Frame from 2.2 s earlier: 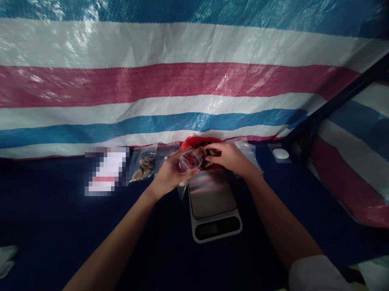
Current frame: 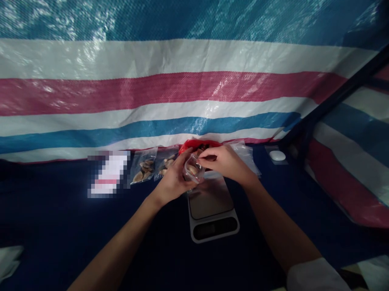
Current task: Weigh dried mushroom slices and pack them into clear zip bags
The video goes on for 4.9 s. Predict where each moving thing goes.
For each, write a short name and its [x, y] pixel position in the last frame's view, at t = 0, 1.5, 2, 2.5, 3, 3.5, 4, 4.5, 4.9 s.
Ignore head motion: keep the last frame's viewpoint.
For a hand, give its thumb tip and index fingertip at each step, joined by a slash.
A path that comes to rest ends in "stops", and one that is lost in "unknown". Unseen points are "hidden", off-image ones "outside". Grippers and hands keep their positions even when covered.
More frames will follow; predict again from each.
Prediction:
clear zip bag: [193, 174] [163, 166] [169, 166] [175, 166] stops
pale dried mushroom slices: [193, 170] [166, 181] [170, 184] [174, 183] stops
left hand: [204, 181]/[197, 150] [174, 156]/[175, 148] [185, 164]/[183, 153] [189, 167]/[187, 154] stops
right hand: [197, 161]/[195, 164] [180, 166]/[175, 160] [202, 159]/[195, 156] [207, 163]/[199, 163] [194, 168]/[190, 167] [195, 167]/[192, 167] [208, 158]/[202, 157] [211, 155]/[203, 150] [209, 153]/[205, 153]

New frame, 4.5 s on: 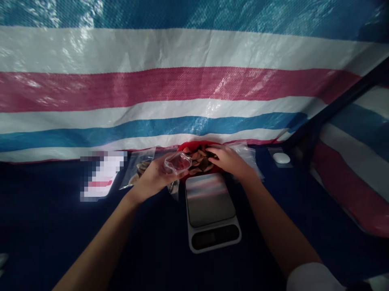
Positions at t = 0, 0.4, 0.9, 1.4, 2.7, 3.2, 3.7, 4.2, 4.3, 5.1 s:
clear zip bag: [176, 171] [176, 170] [178, 171] [179, 170] [187, 177] [186, 177] [186, 177] [184, 178] [183, 174] [203, 177]
pale dried mushroom slices: [174, 188] [174, 188] [175, 188] [176, 188] hidden hidden hidden [178, 188] [177, 184] [192, 184]
dark dried mushroom slice: hidden hidden [208, 154] [208, 155] [193, 171] [191, 171] hidden hidden hidden [199, 179]
left hand: [191, 174]/[189, 158] [189, 172]/[188, 157] [191, 173]/[190, 158] [192, 175]/[191, 158] [202, 180]/[201, 161] [203, 179]/[200, 161] [198, 179]/[194, 151] [187, 164]/[188, 164] [183, 158]/[182, 161] [192, 170]/[191, 165]
right hand: [211, 157]/[203, 151] [209, 155]/[205, 154] [207, 157]/[203, 148] [208, 156]/[204, 153] [195, 164]/[189, 170] [191, 169]/[184, 167] unknown

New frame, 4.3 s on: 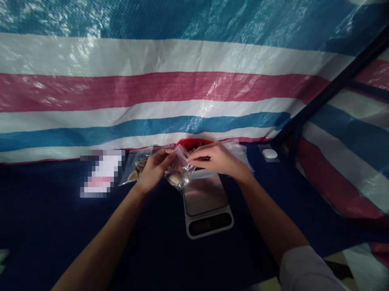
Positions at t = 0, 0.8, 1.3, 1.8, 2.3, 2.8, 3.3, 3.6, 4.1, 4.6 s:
clear zip bag: [179, 170] [198, 172] [204, 176] stops
pale dried mushroom slices: [174, 179] [188, 179] [196, 179] [195, 178] [195, 178] [195, 178] [195, 178] [195, 178] [195, 178] hidden
dark dried mushroom slice: hidden [194, 172] [206, 179] stops
left hand: [180, 153]/[179, 157] [188, 164]/[187, 160] [197, 191]/[196, 174] [181, 190]/[181, 175] [179, 198]/[178, 181] [179, 198]/[178, 181] [179, 198]/[178, 181] [179, 198]/[178, 181] [178, 197]/[180, 183] [195, 195]/[197, 180]
right hand: [189, 163]/[185, 164] [212, 167]/[210, 163] [224, 175]/[220, 169] [238, 167]/[234, 163] [231, 181]/[226, 172] [231, 181]/[226, 172] [232, 181]/[226, 172] [232, 181]/[227, 172] [236, 176]/[232, 168] [224, 177]/[221, 168]

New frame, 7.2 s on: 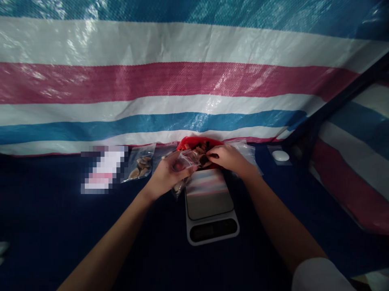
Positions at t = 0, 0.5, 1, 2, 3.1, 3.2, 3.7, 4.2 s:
clear zip bag: [185, 168] [185, 169] [186, 170] [190, 171] [185, 177] [186, 179] [191, 177] [209, 182]
tan dried mushroom slice: [206, 155] [205, 154] [204, 151] [192, 166] [181, 178] [181, 180] [187, 181] [205, 186]
left hand: [197, 167]/[195, 158] [197, 166]/[195, 156] [198, 167]/[196, 158] [204, 177]/[205, 157] [188, 158]/[193, 152] [191, 160]/[194, 156] [197, 160]/[195, 160] [196, 192]/[197, 178]
right hand: [210, 157]/[206, 157] [208, 155]/[205, 153] [207, 154]/[203, 151] [198, 168]/[195, 176] [196, 163]/[191, 163] [196, 164]/[191, 163] [201, 176]/[199, 175] [231, 182]/[227, 176]

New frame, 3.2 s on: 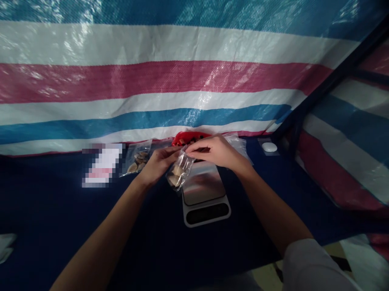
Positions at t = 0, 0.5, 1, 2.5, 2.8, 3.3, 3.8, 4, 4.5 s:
clear zip bag: [181, 170] [186, 168] [203, 173] [203, 168] [203, 168] [203, 168] [206, 170] [205, 171] [203, 172]
tan dried mushroom slice: [177, 171] [182, 172] [200, 176] [203, 173] [203, 173] [203, 173] [203, 173] hidden hidden
left hand: [184, 152]/[188, 149] [189, 151]/[188, 152] [190, 181]/[191, 169] unknown
right hand: [189, 155]/[184, 154] [194, 166]/[192, 165] [221, 170]/[219, 166] [230, 176]/[224, 166] [230, 176]/[225, 166] [233, 172]/[227, 164] [226, 168]/[223, 162] [224, 170]/[223, 163] [221, 167]/[217, 160]

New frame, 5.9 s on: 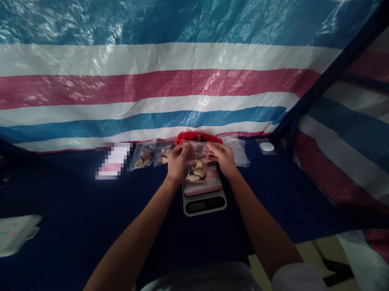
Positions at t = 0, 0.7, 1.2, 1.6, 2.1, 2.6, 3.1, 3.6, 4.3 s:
clear zip bag: [197, 164] [200, 169] [201, 171] [200, 172] [201, 173] [201, 174] stops
left hand: [192, 143]/[191, 150] [192, 148]/[193, 153] [189, 150]/[188, 153] [188, 152]/[186, 154] [191, 154]/[190, 156] [191, 155]/[189, 160] [195, 158]/[192, 159] [196, 159]/[195, 159] [195, 158]/[193, 162]
right hand: [207, 144]/[207, 144] [206, 149]/[205, 150] [210, 149]/[210, 151] [208, 150]/[208, 152] [205, 151]/[206, 152] [206, 152]/[206, 153] [204, 154]/[205, 155] stops

